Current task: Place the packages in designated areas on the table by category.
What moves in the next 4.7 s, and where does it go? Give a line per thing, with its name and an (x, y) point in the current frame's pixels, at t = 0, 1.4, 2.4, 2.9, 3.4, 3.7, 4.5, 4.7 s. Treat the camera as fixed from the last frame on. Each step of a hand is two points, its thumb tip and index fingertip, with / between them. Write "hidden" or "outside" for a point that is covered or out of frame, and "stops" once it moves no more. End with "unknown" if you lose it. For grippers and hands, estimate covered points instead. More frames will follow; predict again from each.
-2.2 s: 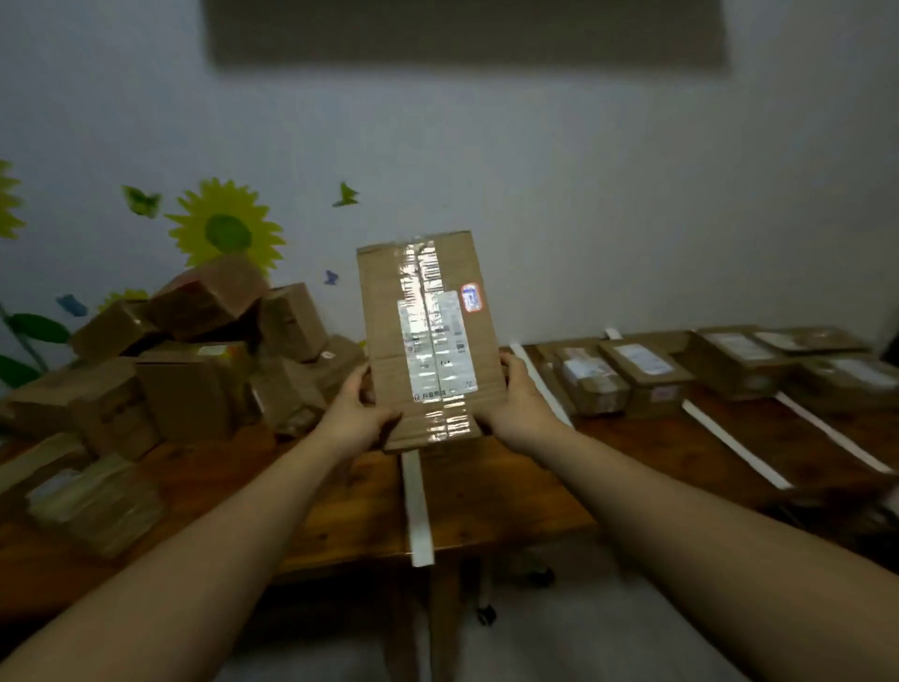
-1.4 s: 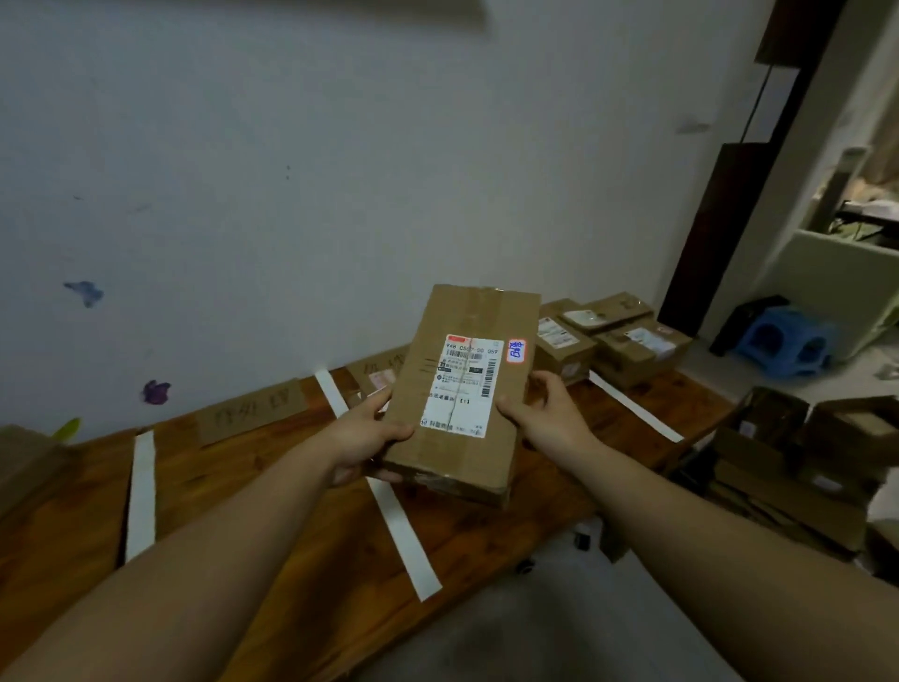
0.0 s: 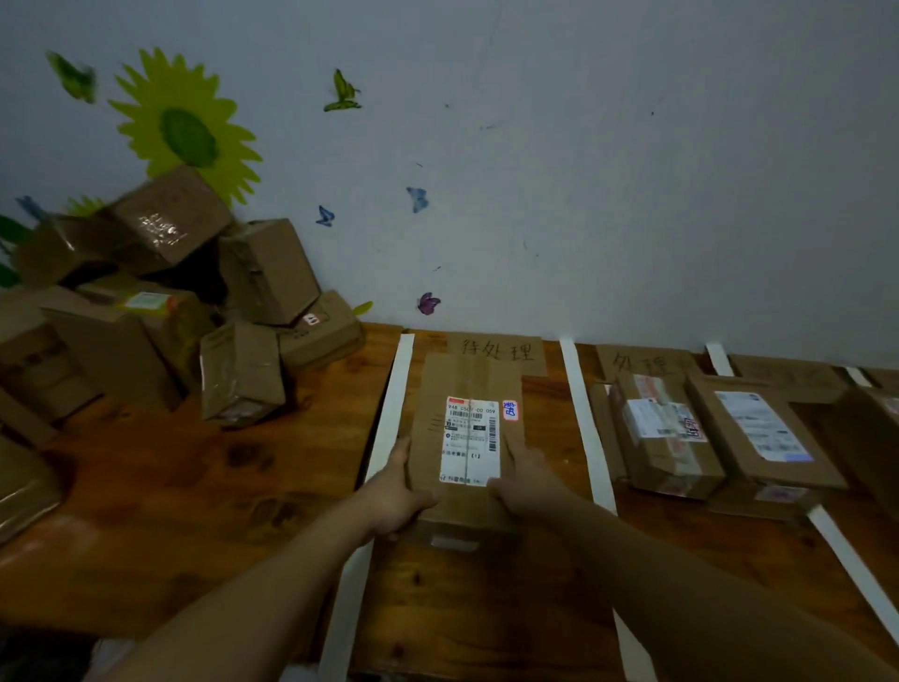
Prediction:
long taped cardboard box with red-cornered label: (468, 447) hidden hidden hidden (548, 437) stops
cardboard box with red dots: (166, 218) (166, 218) (197, 237) (163, 231) (156, 189) (235, 199) (748, 423) outside
left hand: (439, 489)/(411, 424) (79, 305)/(50, 249) (78, 212)/(77, 205) outside/(59, 198) outside/(15, 165) (87, 230)/(99, 172) (612, 386)/(648, 318) (854, 496)/outside
right hand: (488, 481)/(496, 435) (220, 293)/(269, 267) (128, 198)/(211, 202) (100, 150)/(149, 189) (99, 175)/(129, 182) (203, 248)/(221, 221) (833, 568)/outside outside

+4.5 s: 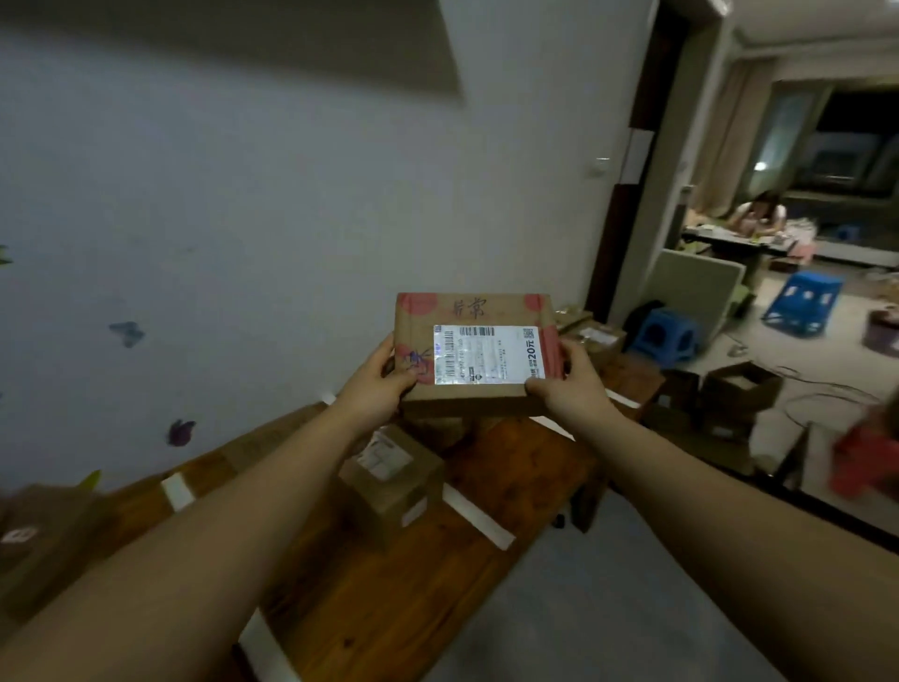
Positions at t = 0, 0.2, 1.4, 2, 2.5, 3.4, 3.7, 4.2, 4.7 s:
cardboard box with red dots: (475, 352) (566, 343) (688, 297) (655, 314) (650, 354) (634, 357) stops
left hand: (419, 367)/(414, 327) (517, 358)/(512, 318) (662, 304)/(635, 290) (639, 326)/(620, 321) (659, 369)/(635, 359) (628, 342)/(596, 336) (606, 374)/(567, 367) (466, 523)/(390, 543) outside
right hand: (526, 383)/(555, 336) (615, 372)/(641, 333) (718, 298)/(723, 283) (671, 306)/(674, 293) (671, 352)/(655, 344) (643, 321)/(620, 317) (609, 341)/(584, 334) (483, 421)/(442, 405) (150, 627)/(104, 596)

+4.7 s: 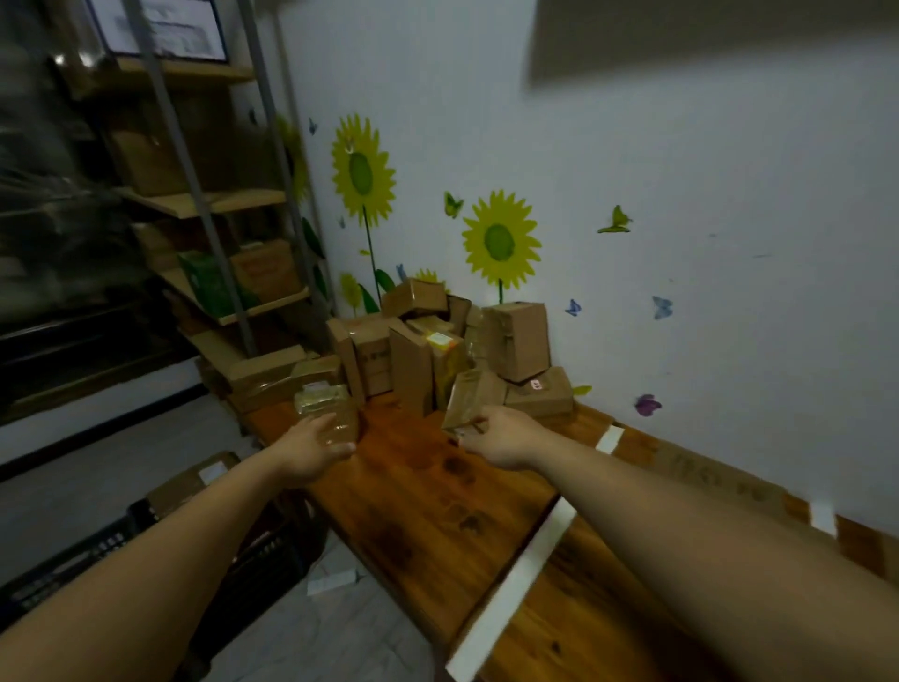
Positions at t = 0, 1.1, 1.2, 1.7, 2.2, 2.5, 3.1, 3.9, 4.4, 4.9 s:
small square parcel wrapped in shiny tape: (329, 415) (323, 410) (324, 404) (335, 360) (480, 467) outside outside outside outside outside
left hand: (356, 445)/(335, 412) (305, 381)/(315, 396) (309, 383)/(313, 388) (319, 377)/(331, 346) (476, 457)/(491, 435) outside/(710, 630) outside outside outside outside
right hand: (454, 435)/(471, 411) (328, 406)/(337, 401) (326, 395)/(339, 393) (334, 378)/(381, 353) (473, 484)/(557, 472) outside outside outside outside outside

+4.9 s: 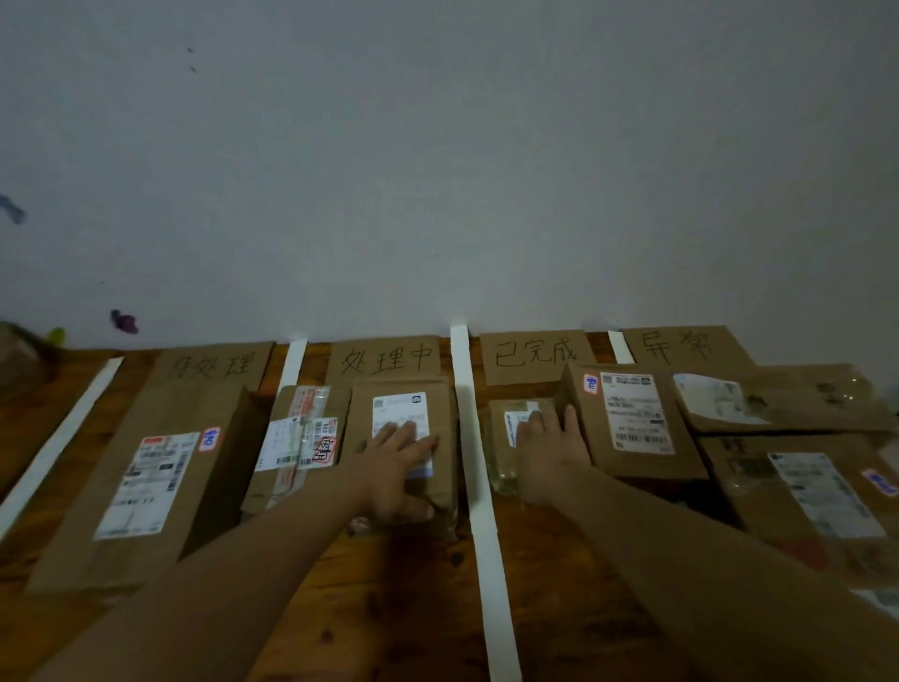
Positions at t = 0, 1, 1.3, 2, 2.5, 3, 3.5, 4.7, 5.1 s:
small square parcel wrapped in shiny tape: (520, 439) hidden hidden hidden hidden (481, 451) stops
small crumpled cardboard box: outside outside outside outside outside outside outside (85, 491) (125, 472)
left hand: (433, 508)/(433, 426) outside outside outside outside outside outside outside outside/(24, 491)
right hand: (520, 481)/(521, 411) outside outside outside outside outside outside outside outside/(37, 508)

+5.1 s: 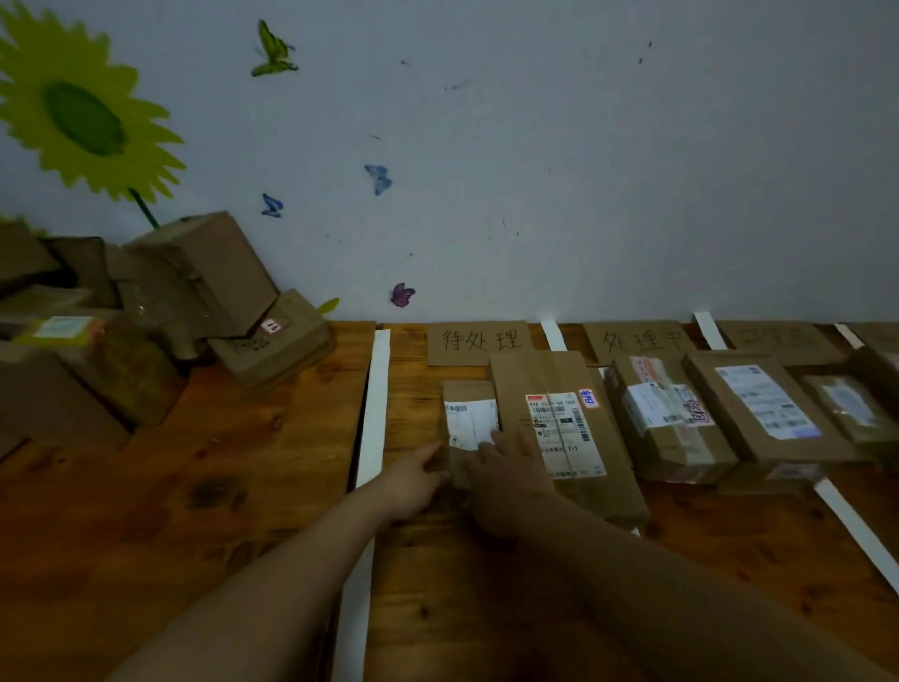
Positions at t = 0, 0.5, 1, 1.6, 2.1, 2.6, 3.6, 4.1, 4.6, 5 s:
cardboard box with yellow tape: (101, 363) (101, 363) (101, 363) (89, 351) (88, 324) (18, 372) (253, 392) (361, 471) (406, 429) (409, 433)
left hand: (451, 465)/(449, 435) (49, 429)/(17, 382) outside (32, 341)/(26, 320) (32, 350)/(32, 332) outside (171, 444)/(183, 369) (314, 504)/(312, 443) (370, 466)/(370, 415) (379, 468)/(361, 416)
right hand: (457, 500)/(462, 452) (208, 399)/(236, 362) outside (60, 378)/(85, 306) (42, 342)/(77, 258) outside/(11, 312) (161, 565)/(214, 387) (335, 542)/(360, 462) (400, 483)/(406, 436) (403, 485)/(405, 446)

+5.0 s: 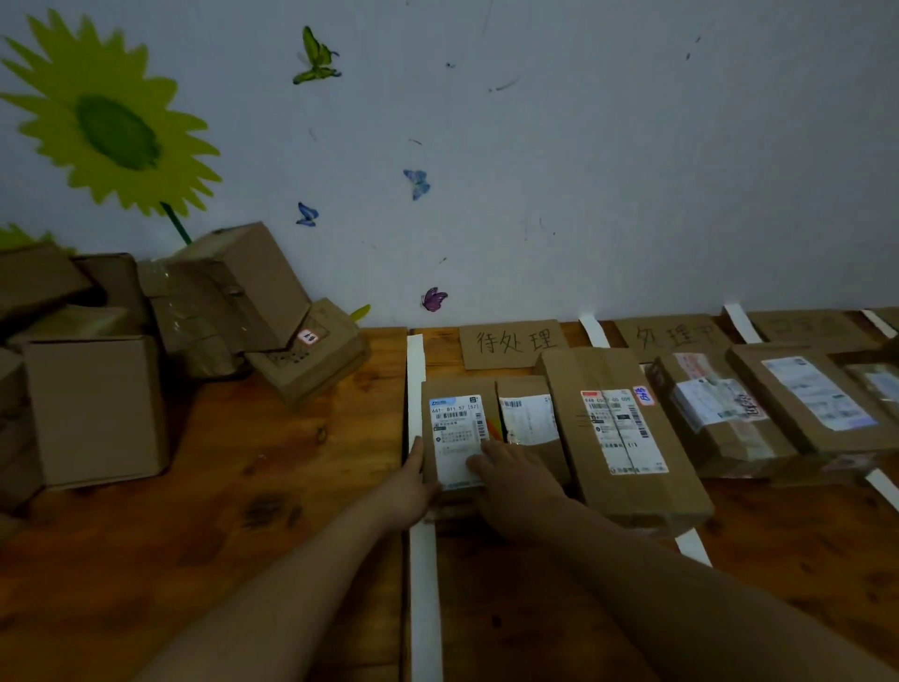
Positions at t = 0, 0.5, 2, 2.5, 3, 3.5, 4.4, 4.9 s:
flat cardboard mailer with red stickers: outside outside (4, 399) (53, 387) (182, 500) (488, 641) outside outside
left hand: (442, 478)/(417, 426) (270, 446)/(248, 396) outside outside outside outside outside outside
right hand: (469, 494)/(465, 454) (349, 436)/(359, 387) outside outside outside outside outside outside

